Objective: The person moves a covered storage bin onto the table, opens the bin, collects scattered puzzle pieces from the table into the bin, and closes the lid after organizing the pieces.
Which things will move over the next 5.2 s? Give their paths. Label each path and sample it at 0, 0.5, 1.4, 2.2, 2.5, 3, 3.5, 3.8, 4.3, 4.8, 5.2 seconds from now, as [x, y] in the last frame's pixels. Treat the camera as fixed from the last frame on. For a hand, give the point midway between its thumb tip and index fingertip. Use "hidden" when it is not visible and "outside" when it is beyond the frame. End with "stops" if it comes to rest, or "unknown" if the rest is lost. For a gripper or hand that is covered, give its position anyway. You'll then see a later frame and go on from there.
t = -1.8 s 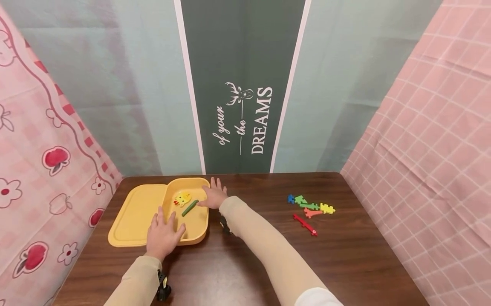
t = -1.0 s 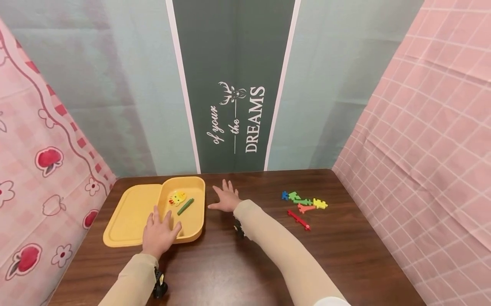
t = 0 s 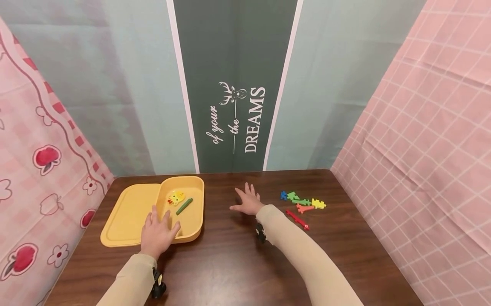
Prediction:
blue puzzle piece: [284, 196] [284, 196] [284, 196] [284, 196] [284, 196] [284, 196] [283, 195] [283, 195] [286, 195] [288, 191] [291, 187]

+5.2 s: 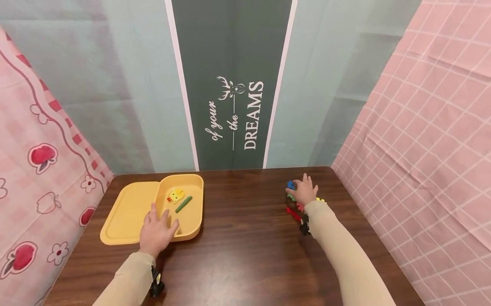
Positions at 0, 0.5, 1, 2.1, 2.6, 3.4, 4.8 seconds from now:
blue puzzle piece: [291, 184] [290, 182] [283, 183] [266, 184] [256, 184] [243, 183] hidden
right hand: [296, 187] [295, 185] [289, 186] [271, 186] [260, 186] [247, 186] unknown

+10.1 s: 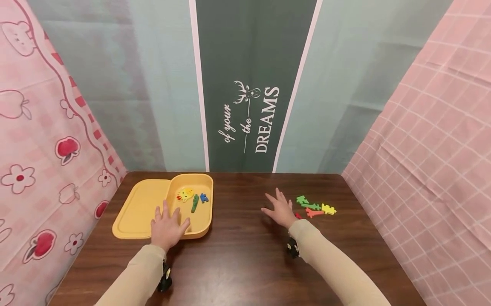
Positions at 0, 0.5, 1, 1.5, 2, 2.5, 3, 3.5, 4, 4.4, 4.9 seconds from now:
right hand: [269, 204] [282, 205] [293, 208] [300, 210] [308, 212] [315, 214] [324, 217] stops

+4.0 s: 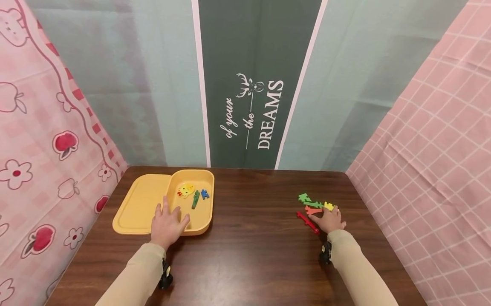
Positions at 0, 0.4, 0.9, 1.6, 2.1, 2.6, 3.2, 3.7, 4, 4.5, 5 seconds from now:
orange puzzle piece: [314, 211] [313, 211] [316, 213] [324, 203] [314, 203] [303, 199] [291, 195] [280, 193] [272, 192] [265, 192] [255, 191]
right hand: [324, 215] [323, 216] [324, 217] [332, 204] [323, 202] [312, 198] [299, 195] [288, 193] [280, 192] [272, 191] [263, 190]

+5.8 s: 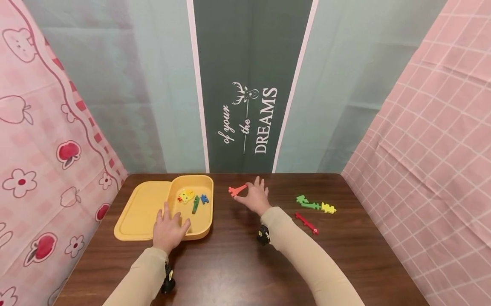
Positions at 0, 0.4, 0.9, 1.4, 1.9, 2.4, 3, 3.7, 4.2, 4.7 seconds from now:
orange puzzle piece: [237, 190] [230, 191] [219, 194] [209, 197] [202, 198] [198, 206] [199, 211] [202, 204] stops
right hand: [245, 193] [237, 194] [226, 197] [217, 200] [209, 200] [204, 208] [205, 213] [204, 213] [204, 212] [207, 205]

